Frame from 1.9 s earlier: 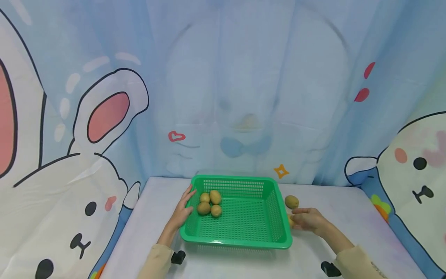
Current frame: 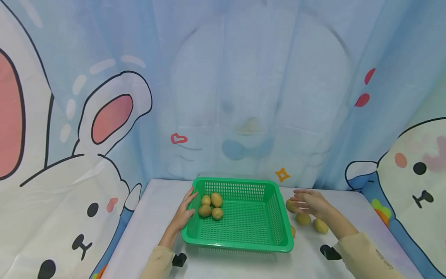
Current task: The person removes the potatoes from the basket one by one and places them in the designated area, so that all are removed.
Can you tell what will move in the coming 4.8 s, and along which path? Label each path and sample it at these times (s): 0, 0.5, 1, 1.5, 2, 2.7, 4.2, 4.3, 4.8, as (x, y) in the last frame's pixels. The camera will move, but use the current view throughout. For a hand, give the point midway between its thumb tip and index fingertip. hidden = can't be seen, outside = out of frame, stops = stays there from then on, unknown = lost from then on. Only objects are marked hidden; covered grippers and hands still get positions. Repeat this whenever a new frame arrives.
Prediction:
large yellow potato: (216, 199) (216, 199) (216, 199) (216, 199) (216, 199) (216, 199) (226, 198) (228, 197) (245, 195)
right hand: (304, 193) (283, 189) (250, 195) (235, 195) (233, 198) (232, 196) (241, 191) (242, 190) (259, 188)

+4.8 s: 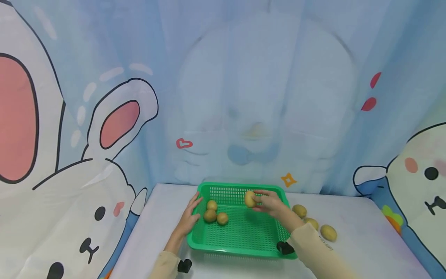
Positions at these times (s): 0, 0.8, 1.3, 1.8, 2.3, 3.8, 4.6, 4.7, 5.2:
large yellow potato: (250, 199) (289, 201) (312, 220) (312, 235) stops
right hand: (264, 193) (303, 196) (324, 214) (324, 228) (325, 230) (303, 193) (255, 190) (251, 192) (239, 199)

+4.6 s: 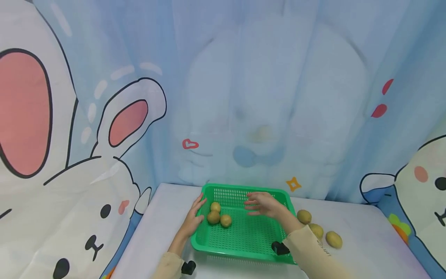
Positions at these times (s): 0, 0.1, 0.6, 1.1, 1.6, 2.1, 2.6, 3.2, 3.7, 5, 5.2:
round yellow potato: (226, 221) (226, 221) (226, 221) (226, 221) (225, 221) (226, 219) (236, 205) (269, 204) (303, 217) (332, 256) (331, 256)
right hand: (260, 193) (256, 195) (243, 202) (241, 206) (239, 211) (240, 209) (250, 197) (283, 195) (314, 210) (343, 247) (343, 247)

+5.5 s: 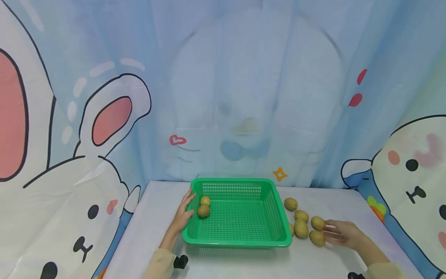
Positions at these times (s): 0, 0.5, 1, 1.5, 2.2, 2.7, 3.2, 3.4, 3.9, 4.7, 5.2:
brown potato: (203, 211) (203, 211) (203, 211) (203, 211) (203, 211) (203, 211) (203, 213) (204, 212) (214, 205) (250, 196) (275, 200)
right hand: (333, 221) (311, 196) (275, 184) (241, 187) (223, 195) (219, 200) (220, 201) (220, 201) (228, 196) (263, 187) (288, 192)

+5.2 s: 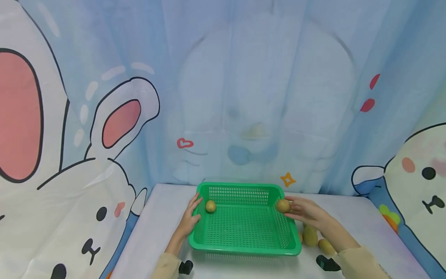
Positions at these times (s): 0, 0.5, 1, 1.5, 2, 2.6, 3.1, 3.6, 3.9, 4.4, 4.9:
brown potato: (283, 206) (309, 220) (320, 246) (316, 256) (315, 256) (307, 251) stops
right hand: (297, 198) (320, 214) (330, 237) (330, 247) (329, 247) (333, 248) (337, 225) (334, 210) (320, 206) (283, 195) (252, 191)

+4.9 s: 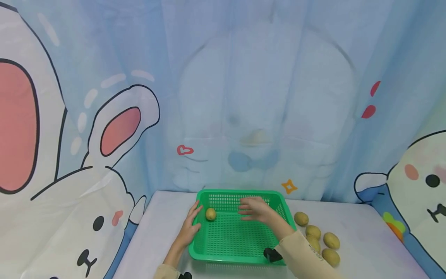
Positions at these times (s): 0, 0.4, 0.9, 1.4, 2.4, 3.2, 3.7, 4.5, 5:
small yellow potato: (210, 215) (210, 215) (210, 215) (211, 214) (210, 215) (226, 203) (260, 199) (311, 224) (325, 250)
right hand: (253, 198) (235, 201) (227, 204) (225, 207) (225, 207) (242, 197) (274, 194) (322, 219) (335, 242)

